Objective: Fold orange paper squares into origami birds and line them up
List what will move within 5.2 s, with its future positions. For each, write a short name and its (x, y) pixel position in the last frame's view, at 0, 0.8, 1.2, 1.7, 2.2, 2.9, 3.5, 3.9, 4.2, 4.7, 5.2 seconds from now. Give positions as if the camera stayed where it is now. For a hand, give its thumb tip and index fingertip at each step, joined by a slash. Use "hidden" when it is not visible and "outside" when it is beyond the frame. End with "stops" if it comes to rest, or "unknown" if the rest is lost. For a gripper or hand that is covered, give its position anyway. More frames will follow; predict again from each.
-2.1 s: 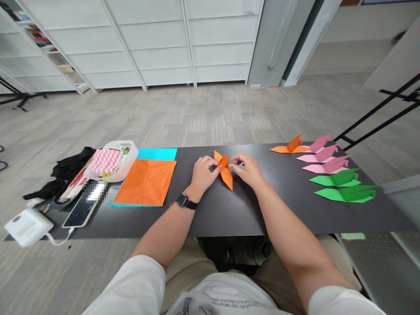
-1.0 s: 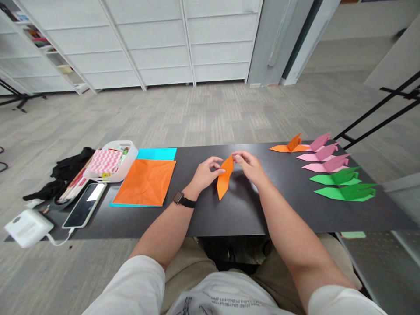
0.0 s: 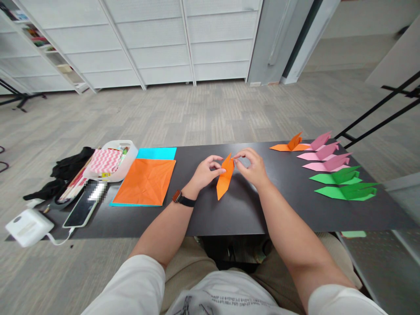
orange origami bird: (226, 173) (225, 171) (224, 170) (222, 162) (233, 160) (232, 159) (221, 153) (231, 154) (227, 160) (233, 169) (321, 153)
left hand: (225, 171)/(223, 160) (224, 169)/(223, 161) (223, 168)/(221, 168) (218, 161)/(216, 163) (225, 170)/(223, 165) (218, 161)/(216, 163) (219, 160)/(214, 164) (224, 164)/(220, 167) (218, 158)/(220, 166) (226, 165)/(229, 162) (229, 170)/(230, 165)
right hand: (237, 161)/(235, 160) (232, 162)/(233, 155) (231, 162)/(230, 159) (237, 152)/(233, 156) (238, 153)/(237, 154) (242, 153)/(242, 151) (228, 161)/(235, 154) (233, 155)/(234, 154) (233, 157)/(232, 158) (241, 168)/(241, 171) (335, 156)/(332, 161)

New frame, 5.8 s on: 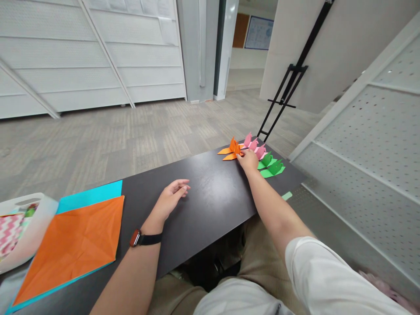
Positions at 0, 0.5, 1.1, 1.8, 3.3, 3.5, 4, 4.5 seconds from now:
orange paper square: (74, 242) (74, 242) (74, 242) (74, 242) (68, 241) (61, 238) (172, 181) (181, 193)
left hand: (188, 187)/(188, 182) (188, 188)/(189, 183) (191, 191)/(191, 184) (182, 187)/(184, 183) (92, 250)/(77, 244) (82, 251)/(63, 246) (177, 208)/(174, 195) (193, 196)/(191, 190)
right hand: (238, 154)/(239, 153) (238, 155)/(239, 154) (240, 157)/(241, 156) (185, 169)/(188, 172) (191, 172)/(190, 171) (191, 171)/(190, 171) (206, 158)/(205, 157) (198, 168)/(194, 163)

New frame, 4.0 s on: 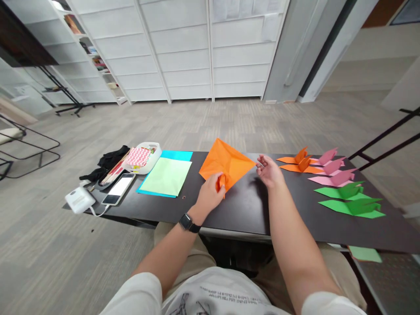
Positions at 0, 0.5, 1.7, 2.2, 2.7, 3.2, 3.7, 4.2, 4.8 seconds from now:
orange paper square: (226, 164) (229, 177) (233, 181) (233, 180) (233, 177) (228, 168) (236, 169) (233, 169) (236, 172)
left hand: (222, 186)/(223, 175) (237, 185)/(237, 180) (232, 194)/(234, 176) (232, 196)/(232, 175) (231, 194)/(233, 189) (226, 181)/(228, 180) (212, 175)/(220, 167) (217, 175)/(219, 175) (218, 176)/(215, 175)
right hand: (263, 157)/(262, 156) (251, 163)/(249, 158) (235, 178)/(236, 167) (243, 176)/(244, 166) (240, 178)/(242, 168) (251, 177)/(244, 167) (261, 170)/(256, 167) (252, 178)/(250, 177) (254, 181)/(254, 178)

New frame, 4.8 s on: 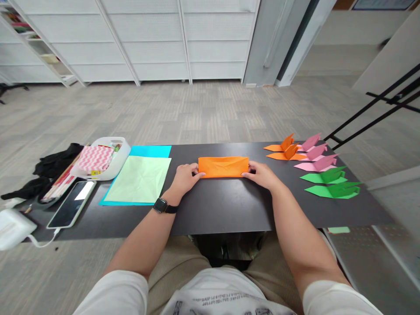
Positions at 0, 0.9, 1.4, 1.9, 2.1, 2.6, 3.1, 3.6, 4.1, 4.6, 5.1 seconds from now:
left hand: (204, 174)/(201, 172) (229, 180)/(229, 169) (226, 177)/(227, 166) stops
right hand: (243, 175)/(243, 171) (242, 174)/(240, 161) (241, 172)/(241, 157) (239, 170)/(240, 158) (238, 169)/(240, 158) (235, 167)/(236, 158) (228, 177)/(229, 170) (245, 174)/(246, 159) (232, 177)/(230, 167) stops

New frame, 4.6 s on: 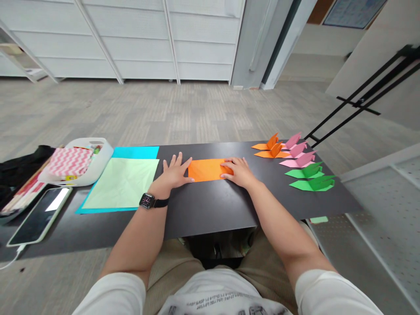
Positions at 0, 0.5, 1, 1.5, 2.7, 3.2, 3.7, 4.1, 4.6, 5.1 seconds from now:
orange paper square: (210, 170) (211, 170) (215, 170) (215, 169) (218, 168) (220, 167) (220, 167) (222, 170) (215, 168) (214, 169)
left hand: (192, 180)/(191, 159) (210, 177)/(212, 169) (210, 179)/(211, 171) (210, 180)/(210, 170) (216, 177)/(218, 168) (217, 177)/(219, 166) (217, 176)/(220, 166) (216, 180)/(212, 172) (209, 176)/(211, 169) (209, 176)/(209, 173)
right hand: (222, 176)/(220, 166) (222, 176)/(220, 166) (237, 159)/(235, 154) (236, 159)/(236, 155) (222, 168)/(228, 157) (228, 167)/(228, 164) (224, 167)/(222, 156) (233, 167)/(233, 150) (225, 171)/(223, 153) (223, 176)/(215, 161)

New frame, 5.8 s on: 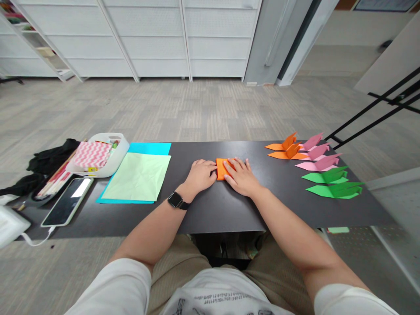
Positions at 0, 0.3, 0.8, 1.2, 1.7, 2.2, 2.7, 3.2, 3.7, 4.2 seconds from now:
left hand: (215, 172)/(220, 169) (219, 174)/(220, 169) (220, 174)/(222, 167) (220, 177)/(221, 170) (225, 179)/(228, 171) (225, 180)/(229, 173) (225, 178)/(229, 171) (225, 177)/(229, 171) (229, 185)/(228, 179) (229, 186)/(226, 177)
right hand: (226, 176)/(224, 163) (224, 177)/(223, 164) (222, 178)/(221, 165) (234, 169)/(230, 165) (228, 173)/(225, 169) (228, 174)/(228, 164) (230, 169)/(227, 168) (231, 179)/(226, 171) (229, 176)/(229, 163) (231, 168)/(236, 156)

